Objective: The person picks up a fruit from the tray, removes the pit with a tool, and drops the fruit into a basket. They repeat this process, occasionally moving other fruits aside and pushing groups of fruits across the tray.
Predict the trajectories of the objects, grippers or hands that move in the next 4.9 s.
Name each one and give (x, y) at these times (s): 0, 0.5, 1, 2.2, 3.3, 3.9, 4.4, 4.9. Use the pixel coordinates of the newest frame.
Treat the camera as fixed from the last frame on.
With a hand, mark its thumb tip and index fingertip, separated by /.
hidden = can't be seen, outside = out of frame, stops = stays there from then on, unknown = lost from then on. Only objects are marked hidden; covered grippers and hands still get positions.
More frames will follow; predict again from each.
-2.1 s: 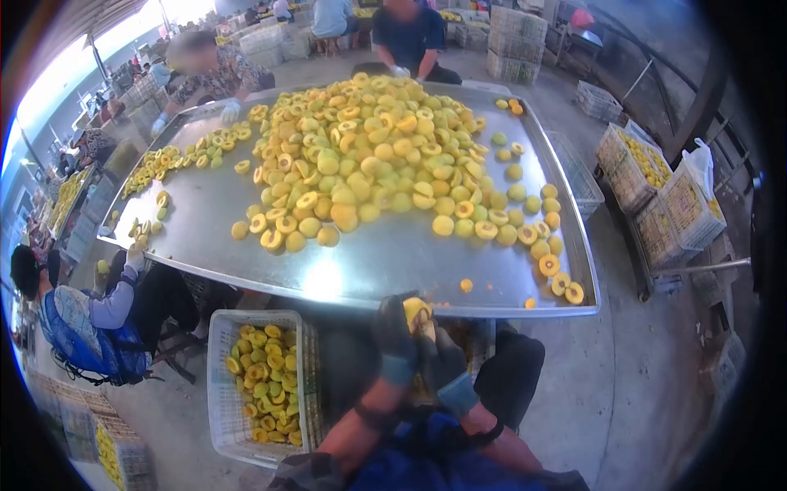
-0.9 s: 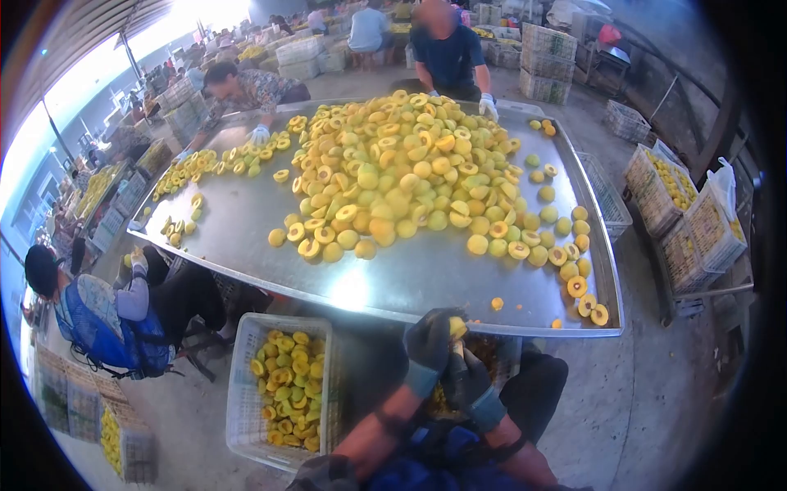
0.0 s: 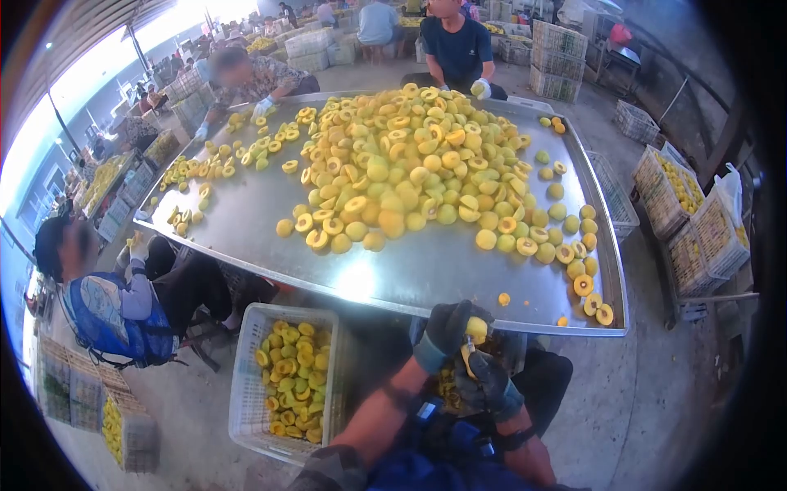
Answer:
pitting tool: (469, 358) (459, 359) (480, 363) (577, 324) (504, 285) (518, 281) (496, 351) (485, 352)
yellow peach half: (476, 329) (470, 330) (434, 327) hidden hidden hidden hidden hidden
yellow peach half: (593, 303) (593, 303) (593, 303) (593, 303) (480, 296) (454, 284) (449, 348) (458, 331)
orange peach half with dark center: (584, 285) (584, 285) (584, 285) (584, 285) (494, 275) stops
golden peach half: (605, 314) (605, 314) (605, 314) (605, 314) (501, 314) (503, 309) stops
left hand: (476, 320)/(481, 306) (464, 304)/(478, 321) (446, 324)/(443, 313) (423, 309)/(430, 300) (480, 304)/(468, 302) (467, 285)/(468, 279) (465, 353)/(463, 335) (455, 318)/(476, 307)
right hand: (466, 359)/(457, 368) (458, 365)/(451, 369) (481, 360)/(471, 362) (569, 327)/(574, 318) (497, 297)/(503, 294) (511, 287)/(513, 281) (490, 357)/(489, 350) (480, 374)/(480, 362)

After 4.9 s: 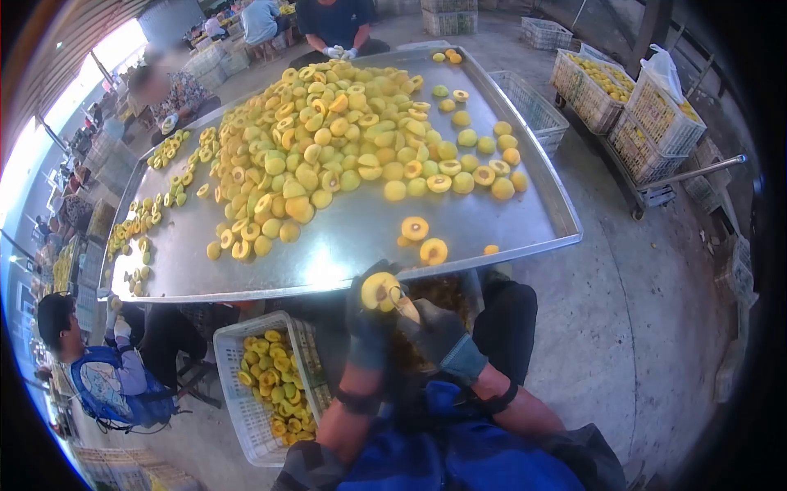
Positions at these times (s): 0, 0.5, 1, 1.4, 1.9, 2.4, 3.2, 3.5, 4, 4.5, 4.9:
pitting tool: (406, 307) (398, 305) (392, 310) (395, 315) (397, 326) (416, 339) (417, 322) (414, 328) (437, 314) (442, 318) (420, 310)
yellow peach half: (380, 292) (385, 293) (385, 294) (387, 293) (397, 305) (422, 317) (260, 342) hidden hidden hidden hidden
orange peach half with dark center: (414, 228) (414, 228) (414, 228) (414, 228) (414, 228) (414, 228) (414, 228) (414, 228) (418, 229) (324, 214) (290, 222)
left hand: (360, 282)/(383, 264) (350, 277)/(387, 271) (344, 278)/(378, 273) (356, 276)/(382, 274) (387, 289)/(396, 277) (413, 290)/(422, 301) (246, 328)/(251, 325) (254, 322)/(256, 319) (431, 234)/(409, 220) (333, 217)/(334, 208) (287, 226)/(292, 213)
right hand: (409, 330)/(405, 318) (397, 323)/(394, 316) (387, 319)/(394, 316) (388, 332)/(384, 317) (395, 345)/(389, 343) (427, 337)/(416, 352) (423, 310)/(409, 330) (413, 313)/(408, 336) (438, 302)/(427, 317) (440, 307)/(432, 315) (417, 303)/(409, 313)

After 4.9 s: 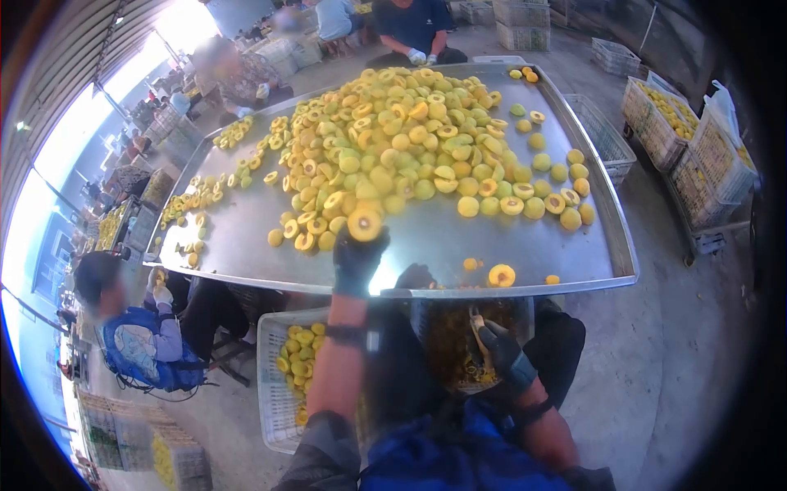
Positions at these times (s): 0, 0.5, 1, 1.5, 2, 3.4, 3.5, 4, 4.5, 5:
pitting tool: (480, 331) (456, 298) (461, 306) (464, 308) (466, 309) (480, 331) (481, 331) (476, 310) (476, 315) (471, 311)
orange peach half with dark center: (364, 225) (436, 281) (452, 289) (459, 291) (459, 290) (481, 308) (484, 308) (476, 292) (475, 294) (469, 291)
left hand: (360, 228)/(366, 216) (424, 270)/(441, 258) (453, 284)/(458, 267) (430, 268)/(466, 270) (447, 263)/(456, 271) (480, 287)/(494, 305) (484, 288)/(496, 306) (463, 263)/(477, 282) (467, 263)/(473, 285) (450, 260)/(471, 279)
right hand: (479, 324)/(468, 333) (455, 308)/(457, 304) (459, 315)/(460, 311) (458, 328)/(459, 308) (456, 332)/(456, 308) (488, 323)/(474, 335) (492, 325)/(477, 337) (465, 326)/(466, 314) (471, 320)/(471, 319) (467, 312)/(464, 313)

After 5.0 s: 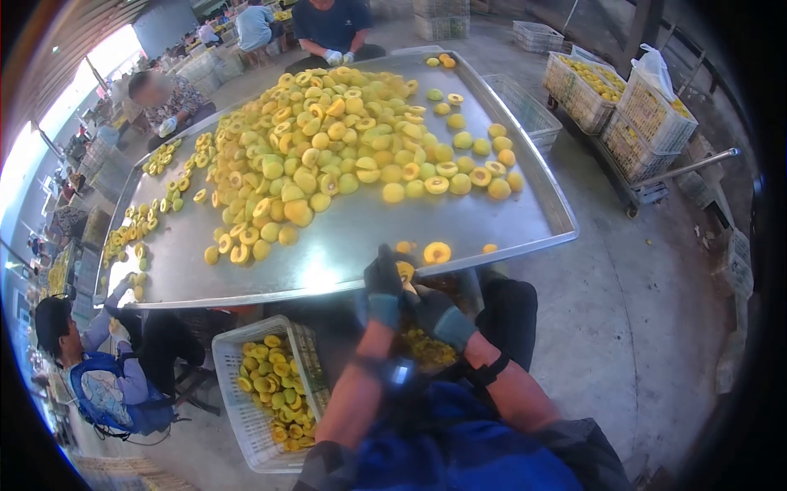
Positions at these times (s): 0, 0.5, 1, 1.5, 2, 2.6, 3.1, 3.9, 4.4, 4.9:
pitting tool: (411, 290) (421, 288) (432, 286) (421, 310) (438, 306) (468, 291) (425, 295) (448, 298) (444, 273) (402, 304)
orange peach half with dark center: (405, 271) (343, 289) (283, 304) hidden hidden hidden hidden hidden hidden hidden
golden peach half: (437, 253) (437, 253) (437, 253) (437, 253) (443, 251) (422, 240) (403, 276) (375, 295) (373, 301) (378, 295)
left hand: (380, 244)/(405, 260) (405, 255)/(397, 251) (264, 282)/(283, 284) (307, 298)/(304, 288) (448, 247)/(430, 247) (419, 236)/(420, 230) (390, 272)/(403, 256) (362, 288)/(370, 272) (361, 291)/(372, 276) (346, 283)/(379, 270)
right hand: (407, 292)/(404, 294) (412, 302)/(416, 284) (429, 294)/(434, 262) (425, 320)/(417, 313) (440, 314)/(438, 318) (469, 303)/(465, 281) (429, 303)/(426, 306) (459, 297)/(433, 309) (452, 272)/(434, 288) (406, 317)/(408, 306)

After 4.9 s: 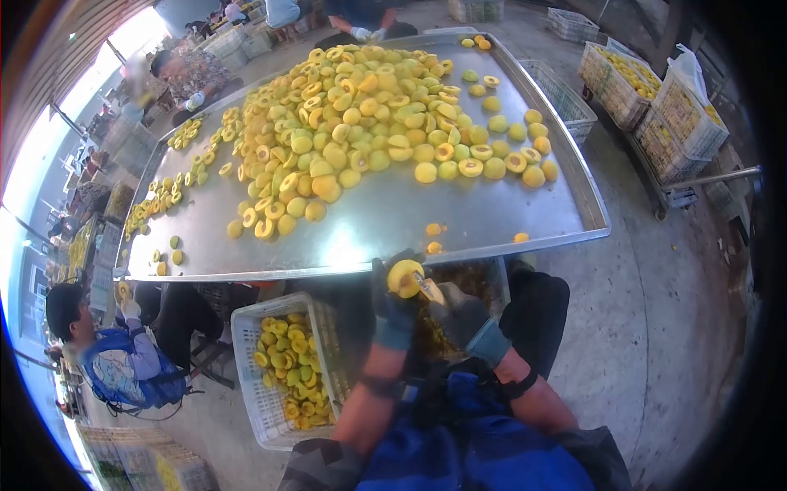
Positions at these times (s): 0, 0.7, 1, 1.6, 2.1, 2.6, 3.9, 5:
pitting tool: (430, 290) (423, 298) (424, 303) (435, 309) (450, 307) (484, 276) (454, 251) (472, 249)
large yellow peach half: (325, 187) (325, 187) (325, 187) (325, 187) (325, 187) (325, 187) (390, 206) (440, 272)
left hand: (373, 264)/(408, 252) (395, 264)/(409, 254) (398, 259)/(419, 258) (393, 255)/(432, 262) (270, 308)/(269, 303) (400, 223)/(397, 216) (402, 207)/(403, 191) (438, 261)/(430, 246)
right hand: (433, 304)/(436, 292) (422, 308)/(429, 302) (419, 314)/(422, 304) (449, 310)/(433, 315) (451, 312)/(455, 309) (486, 282)/(479, 297) (457, 253)/(447, 264) (462, 259)/(466, 247)

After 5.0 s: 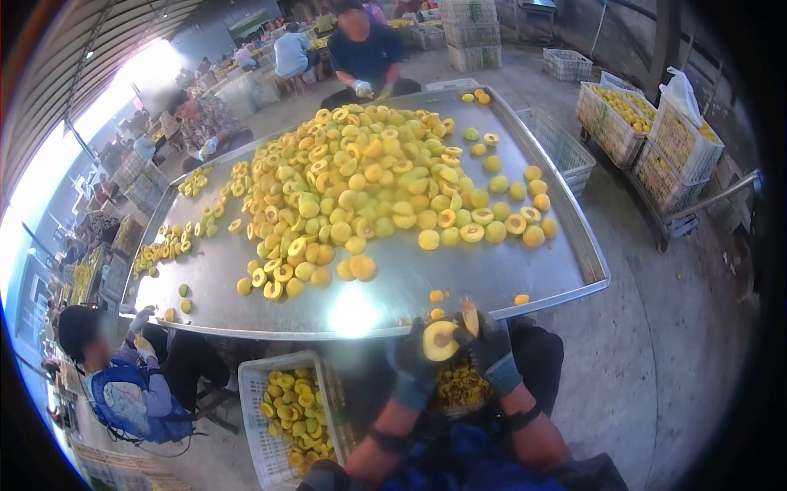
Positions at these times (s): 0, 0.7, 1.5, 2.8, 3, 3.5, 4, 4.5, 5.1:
pitting tool: (470, 319) (441, 341) (442, 344) (445, 373) (448, 375) (447, 355) (451, 351) (462, 368) (457, 359)
large yellow peach half: (440, 340) (426, 322) (435, 327) (452, 349) (453, 350) (446, 333) (429, 332) hidden hidden
left hand: (438, 332)/(431, 316) (422, 316)/(430, 298) (433, 321)/(430, 307) (436, 328)/(452, 332) (439, 333)/(467, 331) (430, 312)/(445, 321) (421, 325)/(414, 316) (266, 390)/(261, 386) (377, 269)/(371, 255)
right hand: (461, 330)/(464, 317) (437, 351)/(443, 348) (437, 353)/(447, 351) (452, 369)/(441, 383) (456, 370)/(457, 392) (444, 358)/(446, 363) (447, 359)/(456, 344) (458, 374)/(464, 353) (456, 366)/(459, 357)

